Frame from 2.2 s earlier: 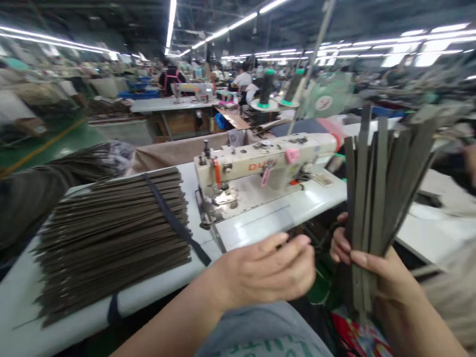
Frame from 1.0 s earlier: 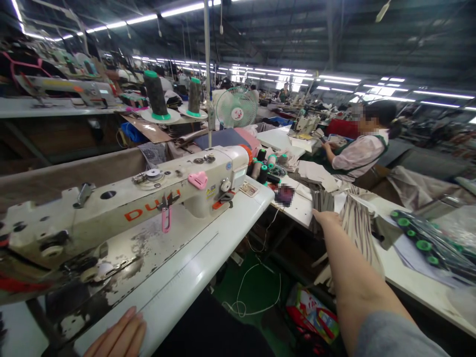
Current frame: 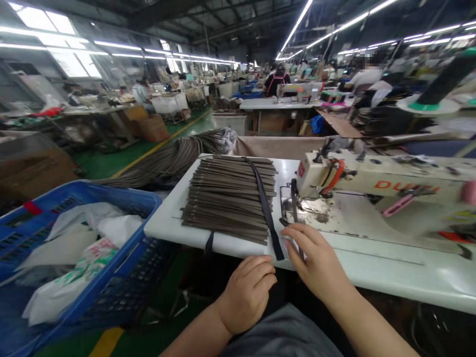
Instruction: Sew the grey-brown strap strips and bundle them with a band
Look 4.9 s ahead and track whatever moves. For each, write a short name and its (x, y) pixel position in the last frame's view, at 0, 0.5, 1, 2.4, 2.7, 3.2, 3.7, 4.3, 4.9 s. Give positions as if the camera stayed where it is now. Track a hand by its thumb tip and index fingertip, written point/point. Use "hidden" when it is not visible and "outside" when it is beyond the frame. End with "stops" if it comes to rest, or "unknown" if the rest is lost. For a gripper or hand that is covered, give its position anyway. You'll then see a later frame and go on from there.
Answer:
bundle of grey-brown strap strips: hidden hidden hidden (216, 242) (218, 242) (216, 253) (216, 262) (211, 259) (212, 260)
left hand: (265, 282)/(278, 281) (231, 263)/(233, 254) (225, 247)/(227, 241) (226, 242)/(229, 241) (227, 243)/(230, 242) (224, 247)/(225, 246) (221, 246)/(224, 250) (226, 242)/(227, 242) (230, 245)/(229, 244)
right hand: (288, 239)/(280, 234) (248, 235)/(243, 220) (247, 236)/(242, 231) (237, 252)/(237, 256) (238, 253)/(237, 257) (241, 245)/(241, 239) (244, 249)/(243, 237) (241, 248)/(243, 254) (236, 251)/(239, 254)

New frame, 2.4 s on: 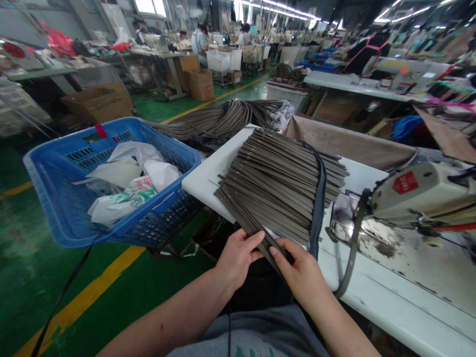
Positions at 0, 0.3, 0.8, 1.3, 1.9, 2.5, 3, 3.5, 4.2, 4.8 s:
bundle of grey-brown strap strips: (251, 225) (252, 227) (247, 236) (245, 244) (243, 241) (244, 242) (244, 243) (245, 242) (247, 244) (245, 247)
left hand: (265, 231)/(265, 230) (266, 233)/(266, 232) (258, 234)/(258, 233) (253, 230)/(256, 236) (264, 232)/(263, 231) (268, 237)/(264, 233) (267, 231)/(262, 231) (265, 230)/(261, 237) (257, 231)/(256, 234) (256, 228)/(251, 235)
right hand: (272, 246)/(268, 248) (272, 247)/(269, 249) (279, 241)/(279, 233) (276, 244)/(279, 231) (277, 243)/(277, 250) (274, 245)/(272, 248) (272, 244)/(271, 254) (272, 248)/(271, 267) (287, 248)/(287, 241) (277, 243)/(281, 234)

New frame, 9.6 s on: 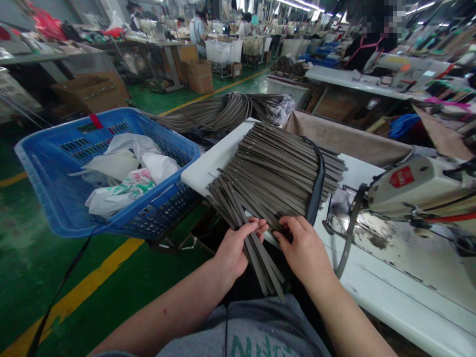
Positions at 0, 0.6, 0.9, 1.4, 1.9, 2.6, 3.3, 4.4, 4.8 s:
right hand: (278, 230)/(278, 223) (274, 231)/(272, 226) (277, 229)/(276, 220) (278, 229)/(275, 223) (279, 228)/(277, 222) (275, 236)/(273, 238) (277, 235)/(276, 224) (273, 228)/(275, 217) (277, 228)/(273, 222)

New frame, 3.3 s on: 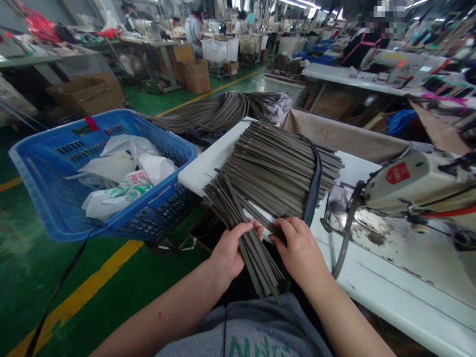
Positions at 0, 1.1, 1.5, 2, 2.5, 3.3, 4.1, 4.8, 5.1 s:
right hand: (275, 234)/(273, 223) (270, 227)/(272, 216) (274, 227)/(270, 222) (269, 232)/(264, 232) (269, 233)/(267, 238) (277, 231)/(276, 230) (274, 229)/(273, 221) (264, 237)/(260, 236) (270, 226)/(275, 207)

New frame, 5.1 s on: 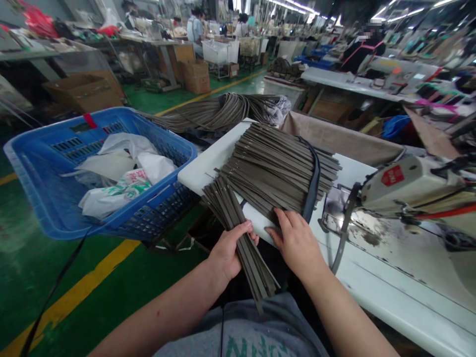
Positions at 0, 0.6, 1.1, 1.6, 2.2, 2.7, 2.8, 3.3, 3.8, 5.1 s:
right hand: (269, 226)/(275, 208) (273, 224)/(270, 221) (267, 238)/(263, 236) (283, 219)/(281, 207) (282, 215)/(279, 211) (282, 214)/(282, 210) (282, 215)/(282, 211) (268, 238)/(262, 236) (273, 233)/(273, 226) (277, 225)/(278, 216)

